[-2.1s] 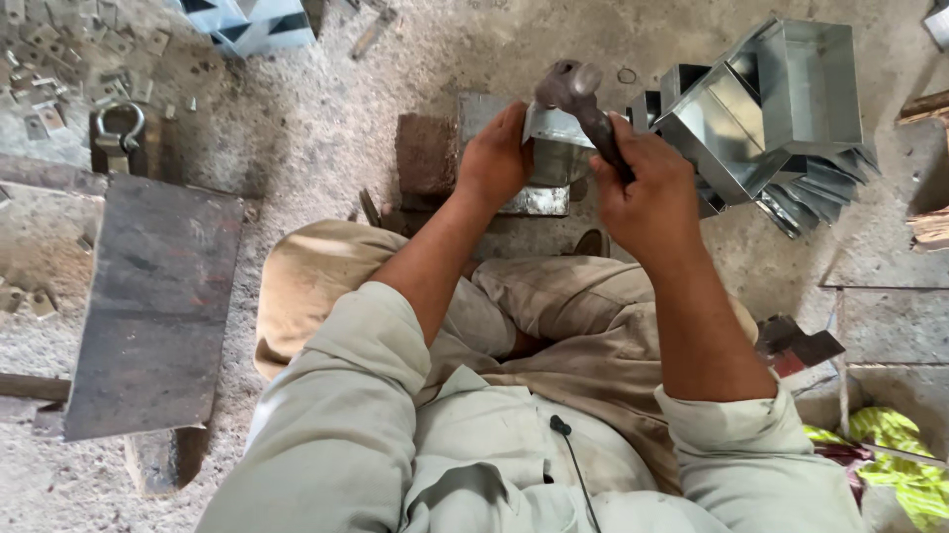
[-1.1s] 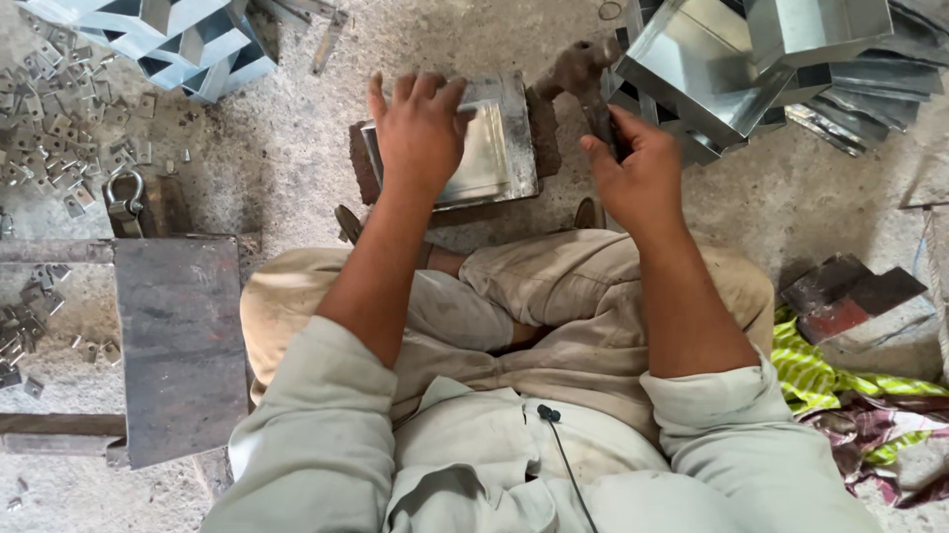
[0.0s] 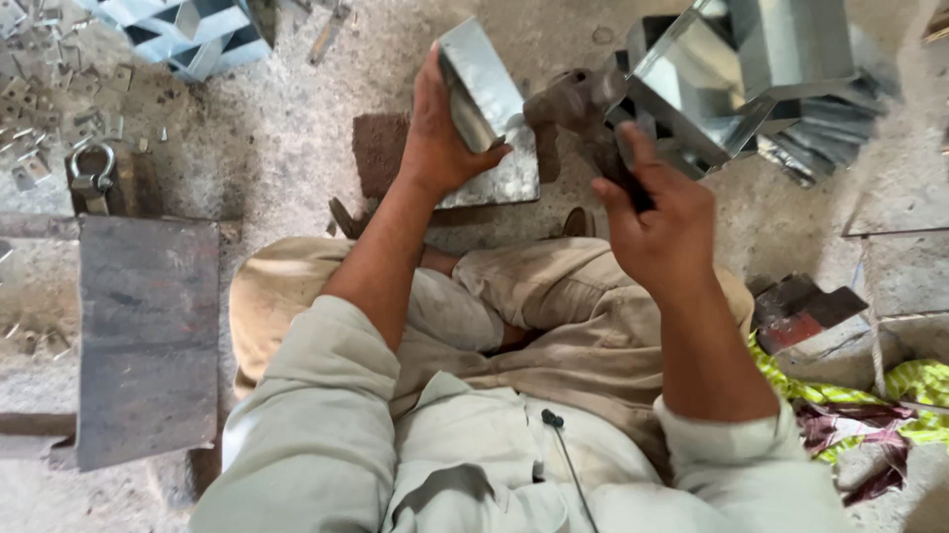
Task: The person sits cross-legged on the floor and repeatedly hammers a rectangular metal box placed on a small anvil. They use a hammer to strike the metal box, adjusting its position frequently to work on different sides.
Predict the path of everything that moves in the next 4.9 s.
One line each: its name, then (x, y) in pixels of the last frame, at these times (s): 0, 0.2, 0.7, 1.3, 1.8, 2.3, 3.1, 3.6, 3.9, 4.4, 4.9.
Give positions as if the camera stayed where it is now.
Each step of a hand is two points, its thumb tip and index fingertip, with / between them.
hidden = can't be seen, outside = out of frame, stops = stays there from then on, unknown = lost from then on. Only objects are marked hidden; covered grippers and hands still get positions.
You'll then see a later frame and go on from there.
ball-peen hammer: (596, 130) (748, 121) (610, 94) (645, 97) (582, 130) (576, 137) (809, 118) (557, 125) (692, 77) (576, 104) (576, 108)
rectangular sheet-metal box: (477, 89) (475, 90) (478, 88) (458, 121) (445, 124) (443, 138) (441, 127) (437, 128) (440, 124) (424, 125) (421, 121)
left hand: (509, 148)/(432, 45) (506, 149)/(426, 49) (505, 148)/(424, 46) (470, 172)/(439, 66) (467, 178)/(436, 72) (410, 161)/(388, 71) (459, 116)/(468, 110) (462, 116)/(468, 107) (464, 111)/(468, 103) (452, 105)/(453, 96) (450, 108)/(453, 94)
right hand: (603, 183)/(628, 133) (668, 173)/(707, 139) (601, 146)/(618, 104) (616, 155)/(633, 115) (574, 162)/(573, 153) (573, 160)/(571, 152) (747, 161)/(728, 152) (566, 157)/(583, 116) (660, 135)/(676, 112) (569, 149)/(589, 113) (569, 150)/(588, 109)

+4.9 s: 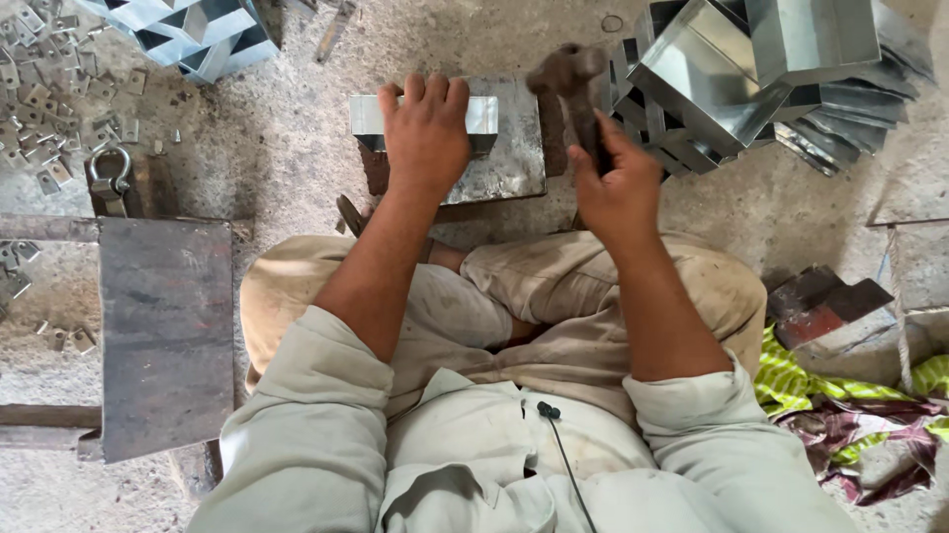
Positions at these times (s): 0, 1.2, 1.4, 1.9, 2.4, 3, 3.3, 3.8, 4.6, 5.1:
ball-peen hammer: (580, 107) (591, 131) (597, 130) (709, 99) (587, 132) (583, 130) (627, 129) (563, 131) (563, 167) (569, 157)
rectangular sheet-metal box: (426, 123) (437, 159) (437, 161) (477, 110) (480, 86) (486, 87) (450, 169) (428, 168) outside outside
rectangular sheet-metal box: (814, 33) (814, 33) (814, 33) (814, 33) (814, 33) (814, 33) (814, 33) (814, 33) (814, 33) (794, 13)
left hand: (454, 110)/(457, 95) (463, 107)/(473, 88) (479, 124)/(468, 83) (500, 177)/(429, 64) (503, 154)/(432, 54) (505, 154)/(435, 48) (471, 165)/(410, 72) (449, 159)/(407, 92) (698, 75)/(744, 19) (759, 60)/(767, 51)
right hand: (573, 149)/(592, 108) (581, 164)/(590, 136) (585, 162)/(594, 138) (678, 156)/(695, 136) (604, 174)/(625, 129) (582, 167)/(603, 125) (615, 165)/(643, 120) (550, 165)/(554, 144) (519, 191)/(534, 159) (522, 177)/(529, 163)

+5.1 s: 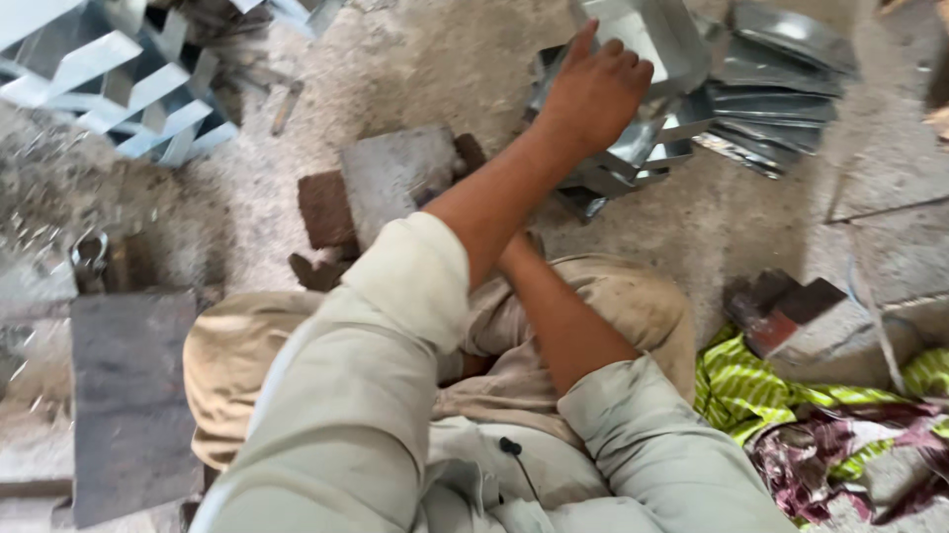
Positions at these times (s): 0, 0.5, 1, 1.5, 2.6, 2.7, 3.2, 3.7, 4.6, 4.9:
ball-peen hammer: (486, 191) (488, 181) (491, 170) (508, 115) (525, 125) (648, 72) (351, 120) (367, 124) (487, 144) (504, 149)
rectangular sheet-metal box: (645, 41) (368, 207) (377, 179) (373, 179) (413, 164) (438, 159) (432, 159) (428, 153) (369, 188) (373, 184)
left hand: (625, 87)/(631, 78) (431, 215)/(418, 194) (368, 172)/(385, 147) (376, 169)/(388, 155) (379, 183)/(377, 150) (389, 175)/(385, 147) (400, 166)/(386, 143) (394, 166)/(386, 145) (369, 172)/(384, 144) (413, 215)/(383, 134)
right hand: (441, 215)/(452, 201) (474, 196)/(474, 186) (488, 202)/(491, 166) (498, 172)/(504, 139) (535, 175)/(545, 141) (609, 150)/(612, 146) (377, 158)/(365, 106) (388, 171)/(376, 123) (491, 184)/(494, 142) (505, 183)/(512, 144)

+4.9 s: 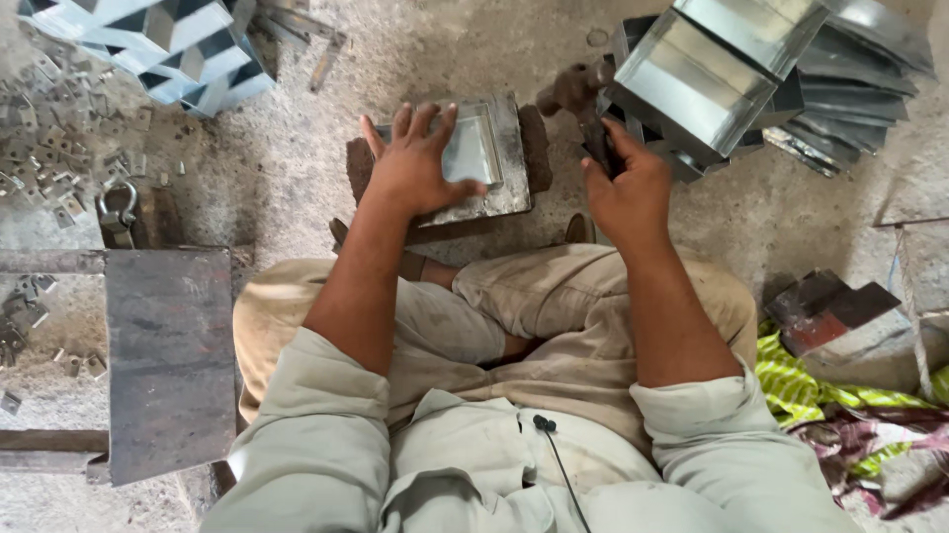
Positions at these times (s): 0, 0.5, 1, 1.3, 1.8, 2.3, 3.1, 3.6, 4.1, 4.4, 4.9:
ball-peen hammer: (590, 121) (868, 207) (625, 123) (555, 118) (601, 104) (595, 103) (575, 124) (567, 133) (801, 89) (564, 117) (591, 115)
rectangular sheet-metal box: (437, 151) (456, 110) (453, 100) (460, 94) (458, 92) (435, 132) (439, 152) (414, 155) (423, 157) (421, 161) (419, 167)
left hand: (477, 186)/(452, 99) (490, 171)/(406, 65) (486, 160)/(400, 64) (482, 159)/(394, 57) (480, 156)/(393, 58) (460, 175)/(409, 78) (447, 189)/(428, 106) (379, 132)/(380, 96) (443, 150)/(449, 135) (444, 151)/(449, 143) (440, 159)/(443, 134)
right hand: (587, 158)/(600, 116) (889, 174)/(906, 164) (602, 175)/(627, 128) (564, 159)/(579, 116) (569, 159)/(589, 112) (578, 157)/(602, 107) (569, 158)/(571, 131) (562, 162)/(569, 134) (699, 132)/(720, 104) (563, 159)/(581, 113) (587, 152)/(596, 118)

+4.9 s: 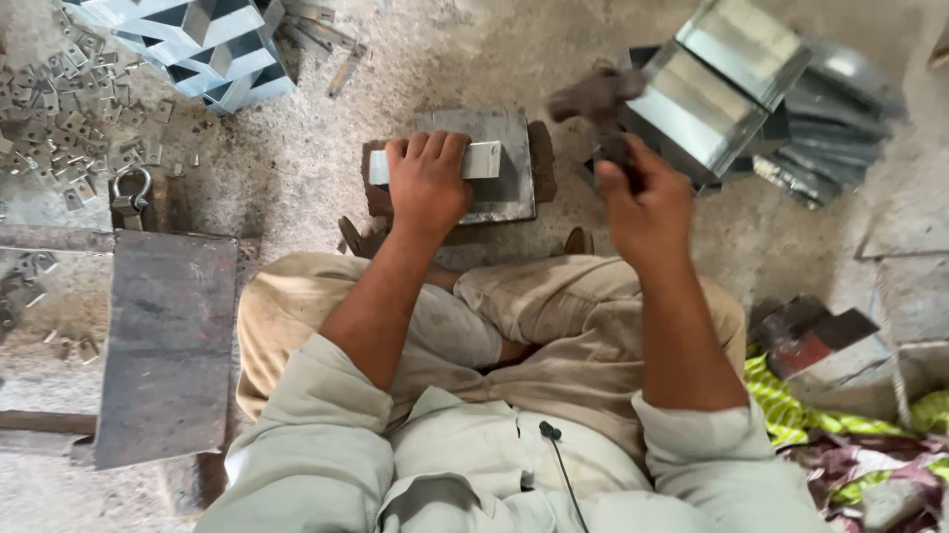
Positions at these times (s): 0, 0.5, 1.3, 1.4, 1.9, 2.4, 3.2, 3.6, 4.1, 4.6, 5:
ball-peen hammer: (609, 130) (740, 15) (611, 96) (662, 98) (598, 139) (689, 116) (581, 135) (669, 137) (552, 148) (532, 185) (523, 163)
rectangular sheet-metal box: (437, 167) (508, 138) (474, 149) (448, 150) (451, 173) (500, 136) (465, 112) (438, 176) (435, 196) outside outside
rectangular sheet-metal box: (694, 111) (694, 111) (694, 111) (694, 111) (694, 111) (694, 111) (694, 111) (694, 111) (694, 111) (694, 111) (720, 101)
left hand: (458, 161)/(464, 138) (476, 135)/(468, 120) (473, 142)/(482, 116) (472, 141)/(486, 124) (477, 139)/(477, 116) (505, 200)/(452, 82) (501, 171)/(428, 80) (463, 151)/(399, 102) (460, 187)/(414, 114) outside (644, 118)/(654, 113)
right hand: (603, 164)/(613, 134) (629, 95)/(624, 96) (598, 136)/(625, 93) (629, 144)/(647, 111) (586, 162)/(595, 152) (688, 159)/(698, 140) (575, 175)/(590, 146) (642, 179)/(662, 141) (540, 174)/(541, 175) (529, 212)/(544, 174) (518, 199)/(533, 166)

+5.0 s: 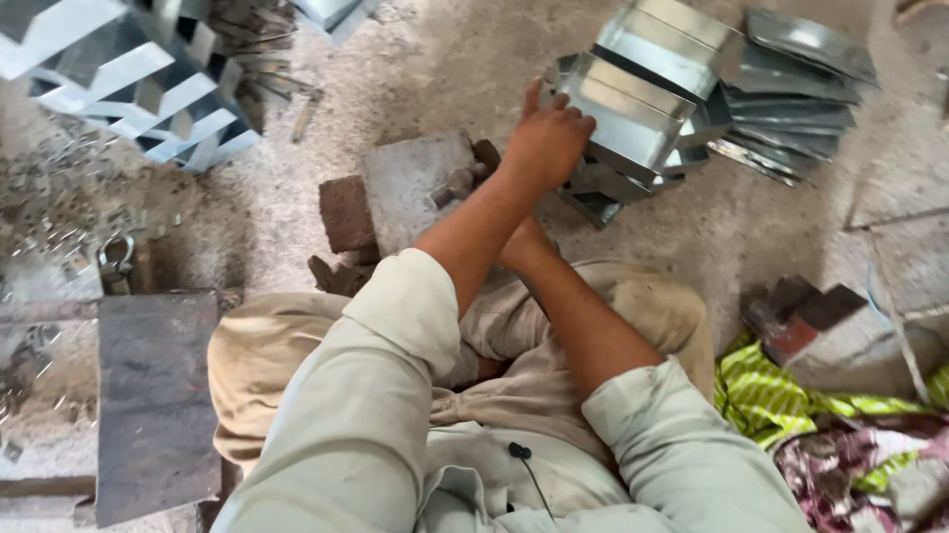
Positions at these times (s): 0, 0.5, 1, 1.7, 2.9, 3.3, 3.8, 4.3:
ball-peen hammer: (472, 190) (522, 183) (522, 184) (483, 167) (372, 136) (424, 140) (585, 140) (488, 174)
rectangular sheet-metal box: (629, 113) (376, 176) (398, 192) (364, 185) (427, 163) (421, 165) (391, 183) (397, 179)
left hand: (574, 136)/(583, 129) (402, 216)/(396, 209) (377, 165)/(389, 151) (390, 171)/(399, 161) (412, 167)/(394, 140) (398, 168)/(392, 145) (404, 171)/(418, 163) (404, 177)/(421, 163)
right hand: (470, 225)/(482, 191) (512, 196)/(520, 187) (512, 209)/(525, 183) (489, 195)/(499, 145) (401, 169)/(385, 120) (437, 176)/(445, 127) (544, 181)/(556, 166) (492, 199)/(493, 169)

